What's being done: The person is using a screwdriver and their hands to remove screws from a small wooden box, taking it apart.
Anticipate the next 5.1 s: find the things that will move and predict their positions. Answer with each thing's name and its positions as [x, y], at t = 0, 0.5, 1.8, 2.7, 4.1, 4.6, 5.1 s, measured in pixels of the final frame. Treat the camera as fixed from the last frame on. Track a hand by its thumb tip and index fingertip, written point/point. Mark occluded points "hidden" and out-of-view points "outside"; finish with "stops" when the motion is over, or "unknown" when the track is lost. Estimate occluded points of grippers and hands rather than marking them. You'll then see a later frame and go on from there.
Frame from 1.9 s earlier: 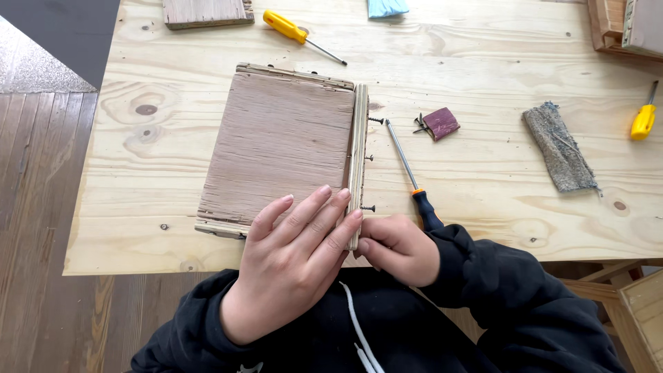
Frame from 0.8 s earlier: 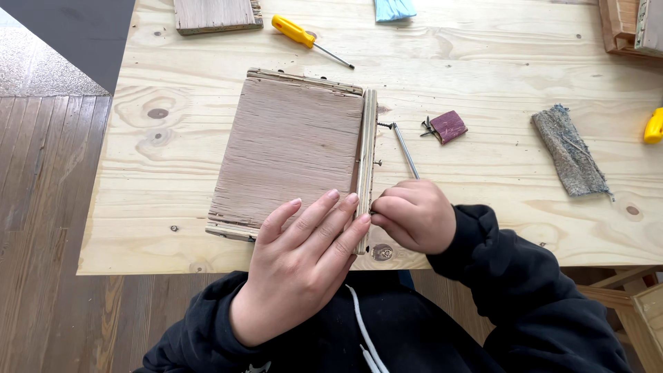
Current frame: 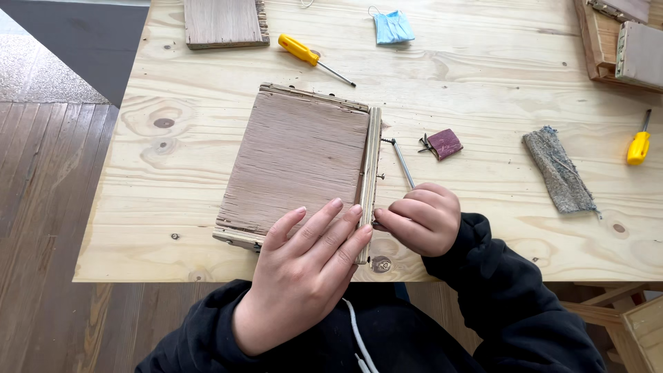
small thin screw: [380, 176] [380, 176] [380, 176] [381, 176] [423, 143] [427, 132] [432, 117]
left hand: [357, 250]/[369, 230] [355, 253]/[372, 228] [361, 256]/[374, 227] [365, 257]/[374, 229] [363, 257]/[374, 230] [363, 261]/[375, 234] [362, 262]/[373, 233]
right hand: [384, 216]/[378, 214] [379, 228]/[383, 219] [386, 228]/[385, 218] [394, 181]/[384, 182] [416, 149]/[430, 144] [386, 141]/[388, 152] [406, 176]/[419, 143]

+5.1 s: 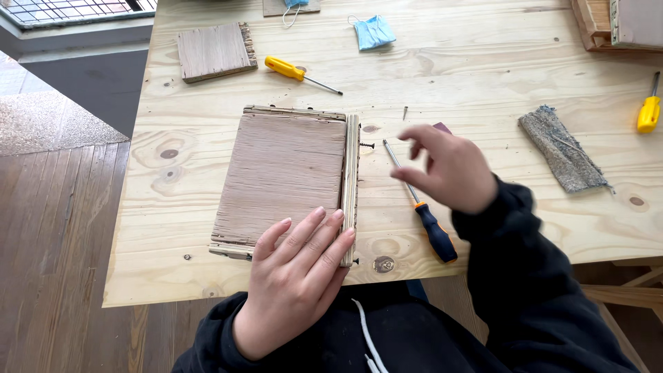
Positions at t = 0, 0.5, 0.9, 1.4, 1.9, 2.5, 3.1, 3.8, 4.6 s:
navy and orange screwdriver: [420, 204] [453, 198] [497, 198] [482, 189] [485, 156] [480, 163] [465, 173] [369, 135] [369, 135]
black screw: [367, 145] [367, 145] [367, 145] [367, 145] [369, 145] [368, 146] [370, 146] [366, 148] [417, 140]
right hand: [391, 173]/[401, 140] [486, 228]/[493, 212] [585, 220]/[541, 208] [564, 206]/[525, 199] [589, 171]/[539, 146] [544, 174]/[530, 153] [523, 187]/[521, 179] [374, 141]/[372, 155] [415, 147]/[428, 141]

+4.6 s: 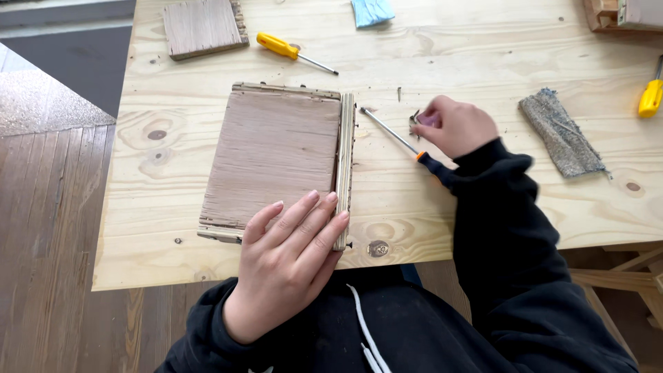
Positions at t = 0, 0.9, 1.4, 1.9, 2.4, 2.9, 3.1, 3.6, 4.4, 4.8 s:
navy and orange screwdriver: [421, 156] [478, 262] [475, 261] [475, 261] [472, 249] [479, 252] [479, 252] [478, 247] [477, 246] [475, 242]
right hand: [412, 128]/[426, 123] [556, 265]/[536, 257] [555, 265]/[535, 257] [545, 270]/[544, 252] [541, 244]/[528, 237] [555, 253]/[553, 223] [554, 266]/[560, 224] [549, 259]/[548, 218] [574, 247]/[531, 234] [563, 252]/[528, 216]

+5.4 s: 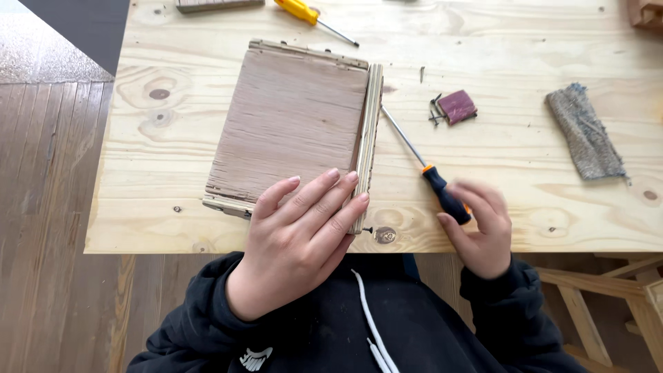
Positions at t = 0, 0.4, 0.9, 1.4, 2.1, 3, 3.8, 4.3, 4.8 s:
small plywood box: [295, 136] [299, 137] [299, 129] [296, 127] [298, 130] [302, 132] [302, 129] [306, 129] [310, 134]
black screw: [368, 230] [365, 234] [373, 224] [369, 226] [374, 223] [378, 226] [440, 137] hidden hidden
left hand: [352, 224]/[366, 196] [358, 224]/[371, 195] [355, 222]/[369, 191] [351, 218]/[368, 189] [357, 220]/[369, 192] [360, 225]/[370, 192] [360, 220]/[372, 192] [361, 221]/[373, 191] [366, 227]/[375, 193]
right hand: [442, 210]/[452, 188] [361, 231]/[372, 242] [360, 235]/[372, 221] [370, 226]/[367, 235] [369, 227]/[373, 217] [377, 228]/[375, 217] [439, 145]/[434, 135] [435, 203]/[454, 163] [399, 83]/[396, 75]

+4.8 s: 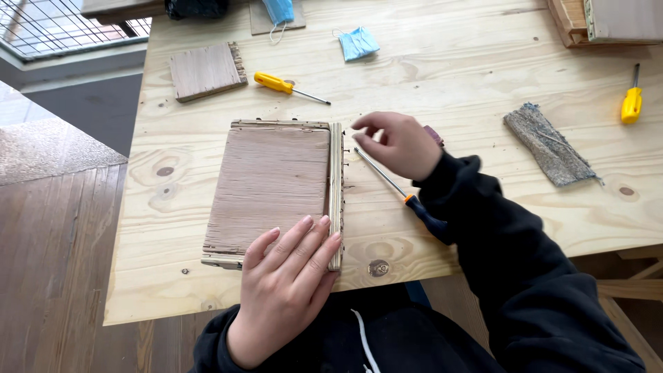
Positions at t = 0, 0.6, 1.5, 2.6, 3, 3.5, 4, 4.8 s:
small thin screw: [347, 150] [347, 150] [347, 150] [347, 150] [347, 150] [350, 151] [392, 140] hidden
right hand: [356, 136]/[354, 130] [348, 136]/[345, 132] [349, 140]/[347, 133] [361, 149]/[364, 152] [358, 158]/[355, 148] [353, 156]/[353, 155] [390, 144]/[396, 145] [363, 167]/[364, 169]

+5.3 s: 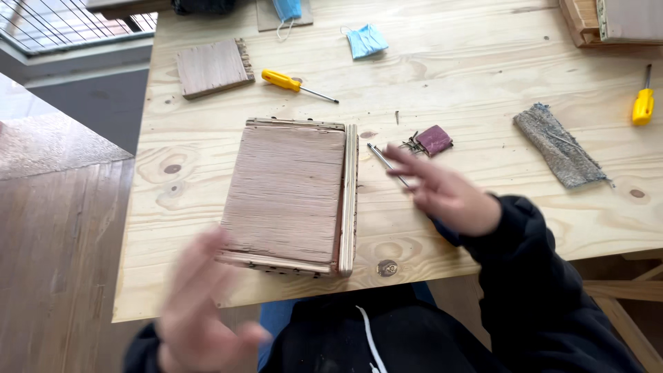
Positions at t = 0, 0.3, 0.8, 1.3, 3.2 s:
small plywood box: [289, 197] [284, 203] [319, 197] [297, 198] [306, 211]
navy and orange screwdriver: [407, 188] [407, 188] [407, 188] [407, 188] [492, 172]
left hand: [261, 334]/[232, 268] [240, 185]/[257, 173] [276, 225]/[283, 230] [266, 223]/[278, 226] outside/[655, 138]
right hand: [413, 195]/[392, 148] [365, 197]/[345, 163] [403, 288]/[394, 189] [342, 275]/[366, 237] [577, 186]/[555, 183]

